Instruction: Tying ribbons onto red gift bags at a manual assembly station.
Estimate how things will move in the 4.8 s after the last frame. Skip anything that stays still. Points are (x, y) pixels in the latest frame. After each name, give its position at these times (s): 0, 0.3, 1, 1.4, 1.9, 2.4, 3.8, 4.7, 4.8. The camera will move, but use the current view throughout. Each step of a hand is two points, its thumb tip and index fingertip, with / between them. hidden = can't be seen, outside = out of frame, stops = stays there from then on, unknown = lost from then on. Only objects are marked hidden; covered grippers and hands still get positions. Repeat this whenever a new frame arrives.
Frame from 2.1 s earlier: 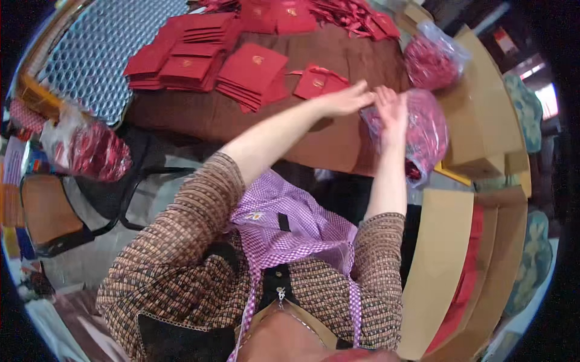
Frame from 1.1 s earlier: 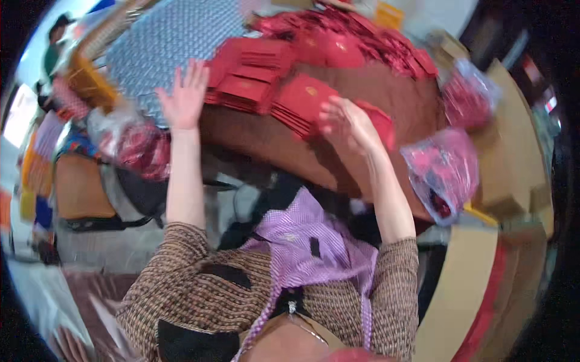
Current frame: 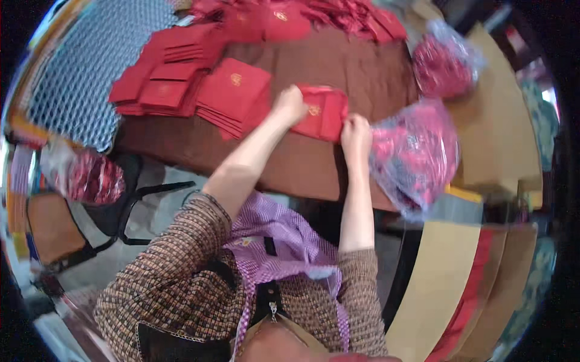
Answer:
red paper gift bag with gold logo: (319, 114) (277, 160) (269, 209) (299, 201) (298, 196) (296, 190) (277, 189) (287, 184) (286, 184)
red satin ribbon: (341, 101) (320, 121) (315, 172) (334, 178) (347, 187) (324, 167) (329, 174) stops
left hand: (306, 107)/(295, 98) (305, 117)/(310, 109) (310, 157)/(315, 149) (289, 162)/(293, 151) (285, 154)/(288, 152) (289, 158)/(290, 155) (289, 162)/(291, 155) (287, 158)/(286, 152) (287, 158)/(286, 152)
right hand: (348, 120)/(350, 119) (343, 129)/(339, 118) (323, 158)/(324, 151) (336, 158)/(339, 155) (402, 205)/(402, 168) (335, 178)/(335, 173) (296, 165)/(299, 170) stops

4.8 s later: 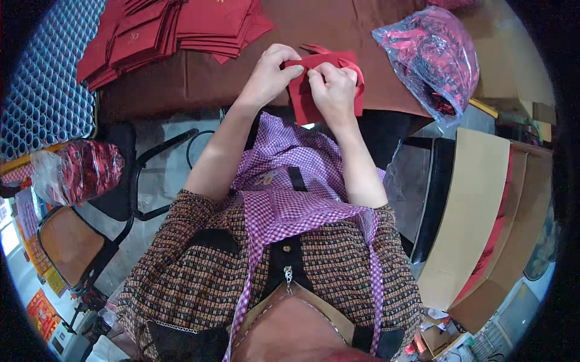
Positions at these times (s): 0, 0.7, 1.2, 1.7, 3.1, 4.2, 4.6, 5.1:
red paper gift bag with gold logo: (317, 89) (316, 89) (333, 93) (335, 93) (320, 68) (317, 75) (316, 82) (313, 87)
red satin ribbon: (356, 74) (323, 77) (334, 96) (339, 104) (312, 38) (305, 36) (305, 41) hidden
red satin ribbon: hidden hidden hidden hidden hidden hidden (404, 60) (387, 78)
left hand: (299, 69)/(297, 63) (305, 74)/(305, 66) (317, 79)/(327, 72) (324, 72)/(334, 68) (304, 53)/(297, 41) (304, 51)/(304, 49) (305, 58)/(301, 55) (313, 61)/(308, 50)
right hand: (312, 72)/(315, 77) (332, 70)/(335, 64) (338, 77)/(334, 74) (339, 68)/(335, 70) (318, 114)/(336, 65) (414, 77)/(407, 67) (387, 76)/(387, 70) (331, 64)/(333, 61)

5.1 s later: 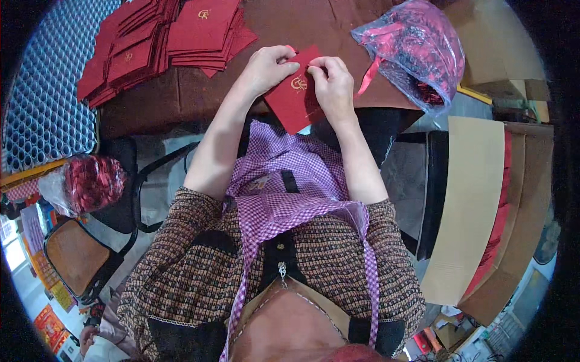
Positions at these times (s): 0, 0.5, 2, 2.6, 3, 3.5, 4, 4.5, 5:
red paper gift bag with gold logo: (298, 92) (299, 94) (301, 98) (308, 95) (310, 98) (308, 106) (309, 101) (308, 96) (309, 94)
red satin ribbon: hidden hidden (305, 55) (302, 44) (302, 47) (303, 50) (280, 52) (281, 49) (293, 42)
red satin ribbon: (369, 75) (367, 76) (370, 69) (323, 66) (335, 79) (335, 83) (342, 75) (321, 58) (327, 55)
left hand: (296, 67)/(291, 57) (301, 68)/(297, 58) (307, 70)/(307, 67) (286, 66)/(284, 56) (295, 85)/(294, 76) (289, 88)/(288, 82) (282, 90)/(288, 81) (292, 87)/(293, 75) (295, 82)/(294, 72)
right hand: (313, 67)/(314, 65) (315, 65)/(318, 62) (319, 78)/(324, 68) (329, 64)/(332, 59) (331, 57)/(334, 52) (350, 27)/(356, 31) (379, 49)/(374, 54) (316, 75)/(314, 71) (314, 70)/(310, 60)

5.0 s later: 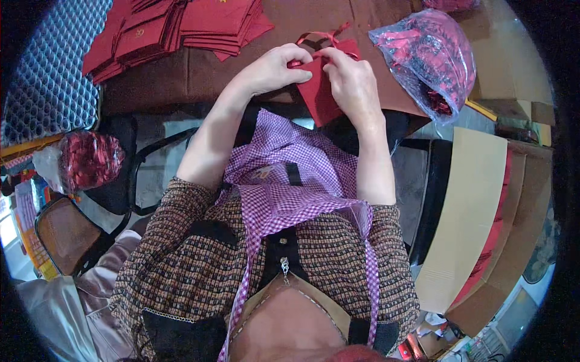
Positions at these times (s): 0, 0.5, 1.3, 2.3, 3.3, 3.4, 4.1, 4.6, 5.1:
red paper gift bag with gold logo: (322, 89) (327, 89) (322, 90) (331, 86) (341, 77) (343, 78) (325, 84) (324, 90) (322, 89)
red satin ribbon: (312, 36) (314, 41) (320, 41) hidden (351, 26) (353, 26) (326, 36) (319, 31) hidden
red satin ribbon: (344, 52) (336, 57) (343, 55) (346, 43) (348, 53) (350, 53) (345, 43) (343, 39) (331, 52)
left hand: (309, 76)/(308, 65) (307, 70)/(307, 64) (313, 70)/(312, 60) (324, 61)/(323, 62) (304, 57)/(309, 48) (304, 57)/(308, 47) (300, 61)/(300, 53) (304, 70)/(301, 62) (308, 67)/(310, 60)
right hand: (331, 66)/(327, 56) (339, 61)/(338, 54) (328, 67)/(333, 67) (338, 62)/(341, 56) (335, 67)/(341, 64) (335, 68)/(342, 64) (320, 68)/(325, 65) stops

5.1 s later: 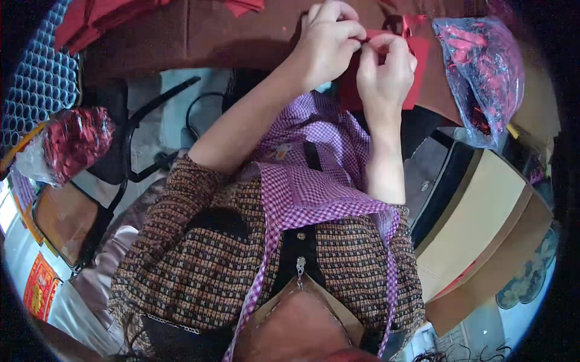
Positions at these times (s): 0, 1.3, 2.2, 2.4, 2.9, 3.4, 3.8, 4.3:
red paper gift bag with gold logo: (367, 74) (398, 99) (362, 134) (360, 106) (363, 109) (400, 139) (414, 150) (372, 101)
red satin ribbon: (390, 33) (403, 58) (401, 96) (367, 52) (389, 85) (394, 101) (431, 124) (380, 55)
left hand: (355, 42)/(360, 33) (395, 83)/(404, 78) (374, 81)/(381, 71) (331, 46)/(337, 30) (342, 61)/(352, 52) (327, 81)/(350, 66) (324, 95)/(341, 78) (325, 37)/outside
right hand: (365, 46)/(375, 42) (413, 69)/(411, 71) (456, 31)/(447, 29) (474, 36)/(465, 24) (428, 63)/(428, 56) (350, 88)/(360, 85) (320, 138)/(318, 130) (400, 119)/(410, 85)

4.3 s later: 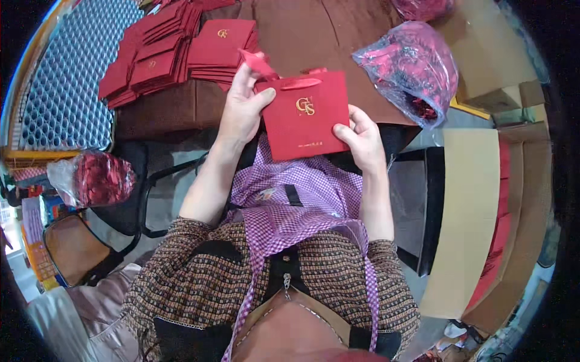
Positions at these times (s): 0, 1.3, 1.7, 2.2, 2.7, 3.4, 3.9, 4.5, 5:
red paper gift bag with gold logo: (305, 115) (387, 12) (354, 5) (356, 13) (360, 18) stops
red paper gift bag with gold logo: (221, 42) (221, 42) (221, 42) (221, 42) (219, 43) (295, 59) (316, 70) (319, 75) (305, 79)
red satin ribbon: (295, 83) outside outside (357, 2) outside outside hidden hidden hidden
left hand: (268, 88)/(257, 59) (197, 87)/(196, 83) (203, 73)/(184, 63) (196, 75)/(184, 64) (213, 58)/(193, 52) (265, 49)/(258, 34) (290, 59)/(290, 47) (307, 65)/(303, 51) (294, 64)/(287, 56)
right hand: (338, 125)/(339, 102) (383, 18)/(383, 18) (296, 13)/(298, 12) (350, 19)/(364, 11) (252, 26)/(255, 27) (326, 32)/(322, 32) (350, 68)/(347, 62) (344, 72)/(347, 69) (378, 85)/(376, 78)

